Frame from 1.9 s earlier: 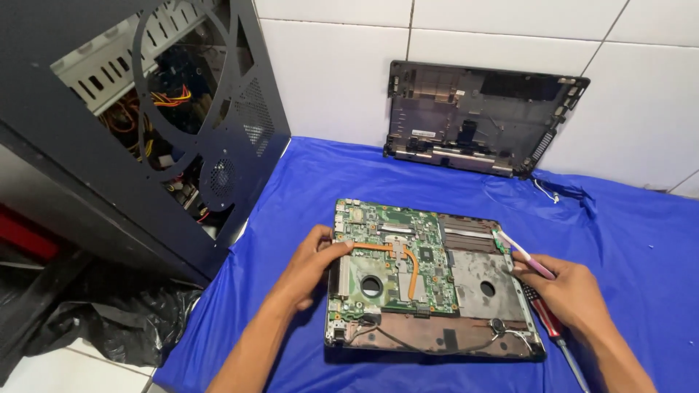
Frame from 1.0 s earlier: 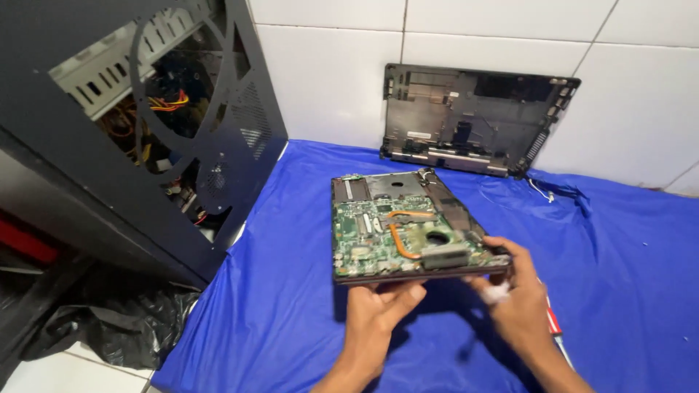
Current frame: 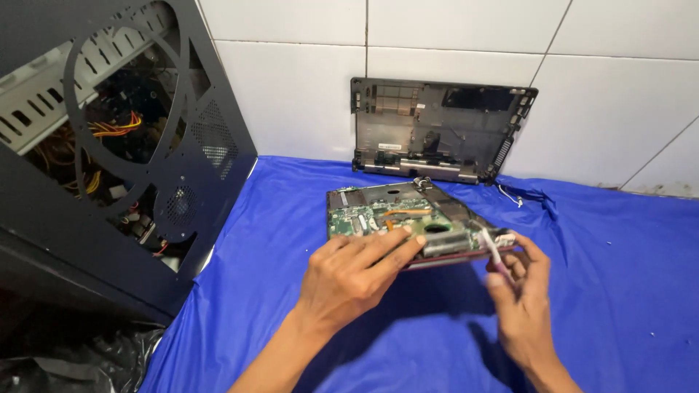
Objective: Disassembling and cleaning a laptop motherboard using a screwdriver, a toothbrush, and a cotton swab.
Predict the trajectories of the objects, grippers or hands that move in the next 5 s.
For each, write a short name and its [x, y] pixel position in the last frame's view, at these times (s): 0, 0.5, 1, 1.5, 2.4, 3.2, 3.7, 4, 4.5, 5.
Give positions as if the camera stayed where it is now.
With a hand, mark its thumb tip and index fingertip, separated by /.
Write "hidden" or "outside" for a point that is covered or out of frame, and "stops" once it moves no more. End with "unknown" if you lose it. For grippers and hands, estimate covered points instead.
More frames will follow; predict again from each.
opened laptop with exposed green motherboard: [408, 222] [390, 218] [381, 224] [384, 223] [374, 219] [377, 221] [378, 221] [378, 221] [373, 220] [372, 221]
white and pink toothbrush: [498, 263] [477, 283] [471, 290] [382, 301] [453, 291] [506, 291] [455, 302] [470, 288] [411, 295] [451, 278]
left hand: [398, 250]/[420, 240] [386, 262]/[339, 232] [384, 268]/[331, 239] [384, 268]/[337, 239] [379, 264]/[331, 230] [373, 265]/[345, 240] [375, 266]/[343, 239] [375, 267]/[341, 238] [374, 264]/[332, 229] [375, 269]/[333, 231]
right hand: [493, 275]/[510, 237] [485, 311]/[489, 278] [465, 322]/[469, 290] [404, 331]/[396, 301] [457, 323]/[449, 292] [495, 322]/[507, 290] [466, 322]/[471, 292] [467, 319]/[471, 287] [419, 322]/[422, 293] [472, 309]/[445, 272]

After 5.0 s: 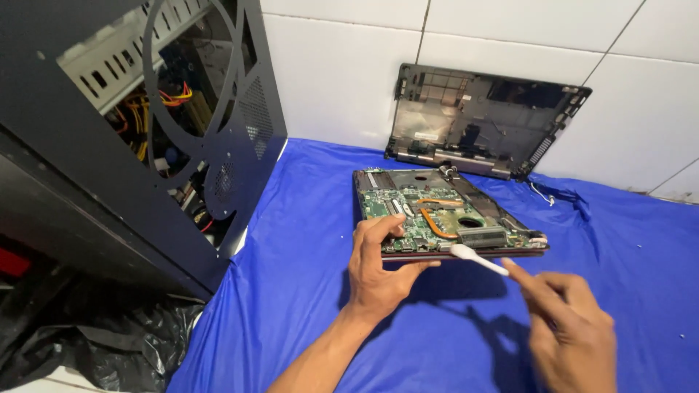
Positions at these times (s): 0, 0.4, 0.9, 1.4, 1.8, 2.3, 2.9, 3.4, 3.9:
white and pink toothbrush: [506, 272] [456, 263] [467, 257] [546, 262] [529, 256] [555, 263] [529, 261] [512, 263] [512, 263]
left hand: [437, 259]/[399, 219] [431, 254]/[390, 213] [430, 254]/[373, 208] [430, 253]/[376, 207] [424, 254]/[371, 205] [416, 250]/[361, 199] [414, 250]/[360, 199] [423, 250]/[369, 201] [423, 246]/[369, 202]
right hand: [525, 304]/[502, 266] [479, 280]/[469, 265] [493, 280]/[479, 262] [559, 270]/[551, 261] [545, 269]/[538, 263] [570, 275]/[561, 267] [548, 277]/[541, 265] [524, 282]/[514, 264] [526, 276]/[517, 267]

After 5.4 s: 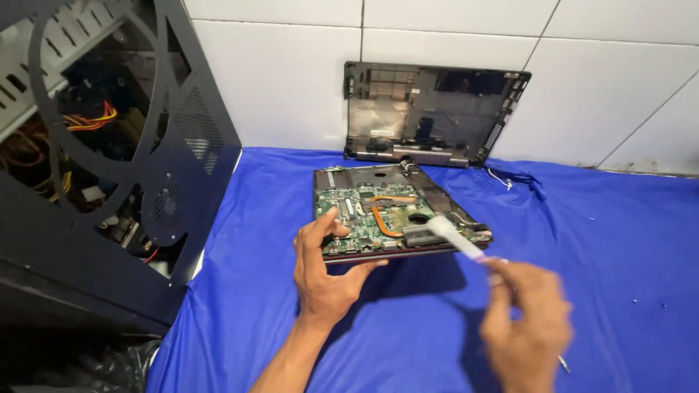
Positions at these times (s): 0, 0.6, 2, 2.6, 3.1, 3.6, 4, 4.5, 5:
opened laptop with exposed green motherboard: [391, 210] [393, 209] [392, 211] [390, 213] [408, 227] [434, 257] [403, 273] [398, 250] [399, 247]
white and pink toothbrush: [478, 255] [474, 280] [401, 299] [450, 288] [482, 286] [538, 286] [529, 256] [492, 238] [485, 240]
left hand: [385, 256]/[330, 213] [385, 254]/[329, 212] [383, 255]/[332, 213] [382, 255]/[328, 213] [420, 288]/[397, 259] [372, 261]/[374, 230] [308, 230]/[303, 244] [315, 237]/[308, 216] [324, 235]/[316, 219]
right hand: [492, 281]/[481, 266] [478, 302]/[475, 284] [403, 321]/[407, 300] [454, 310]/[457, 289] [453, 278]/[448, 281] [494, 297]/[493, 295] [494, 274]/[484, 273] [478, 250]/[490, 262] [496, 245]/[488, 241]

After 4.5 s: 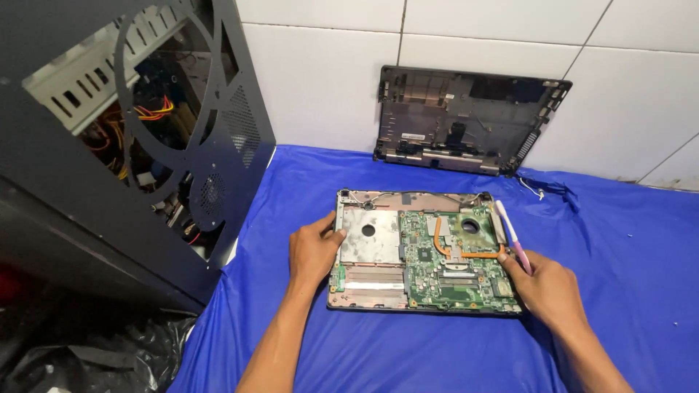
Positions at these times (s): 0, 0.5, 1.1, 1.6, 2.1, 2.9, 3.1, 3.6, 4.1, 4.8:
white and pink toothbrush: [518, 247] [511, 248] [478, 272] [492, 266] [478, 255] [420, 288] [418, 292] [414, 258] [414, 278] [441, 232]
left hand: [341, 233]/[335, 212] [349, 232]/[342, 216] [405, 257]/[401, 225] [410, 257]/[412, 232] [404, 256]/[409, 233] [397, 259]/[405, 231] [396, 260]/[404, 233] [393, 262]/[401, 227] [396, 261]/[401, 226] [400, 259]/[402, 228]
right hand: [503, 257]/[515, 270] [522, 253]/[514, 249] [481, 266]/[492, 264] [494, 269]/[503, 264] [479, 264]/[492, 259] [425, 330]/[424, 293] [417, 316]/[420, 293] [412, 277]/[416, 270] [417, 307]/[418, 278] [444, 247]/[442, 243]

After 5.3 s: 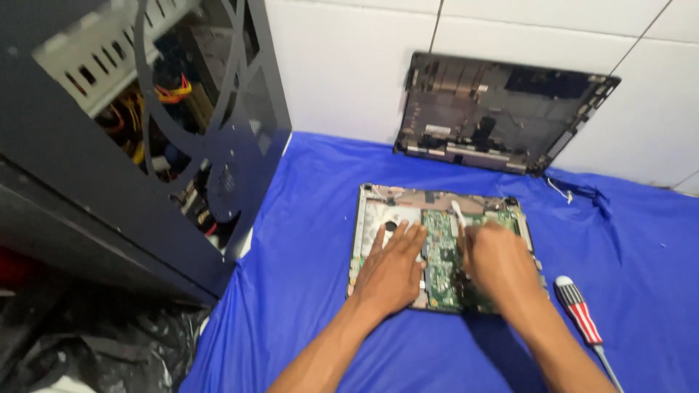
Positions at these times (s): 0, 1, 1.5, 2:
white and pink toothbrush: [465, 229] [500, 335] [534, 346] [527, 316]
left hand: [422, 265]/[425, 231] [415, 264]/[420, 234] [456, 321]/[424, 239] [456, 313]/[428, 233]
right hand: [468, 241]/[466, 243] [510, 362]/[513, 331] [536, 376]/[542, 346] [521, 360]/[531, 324]

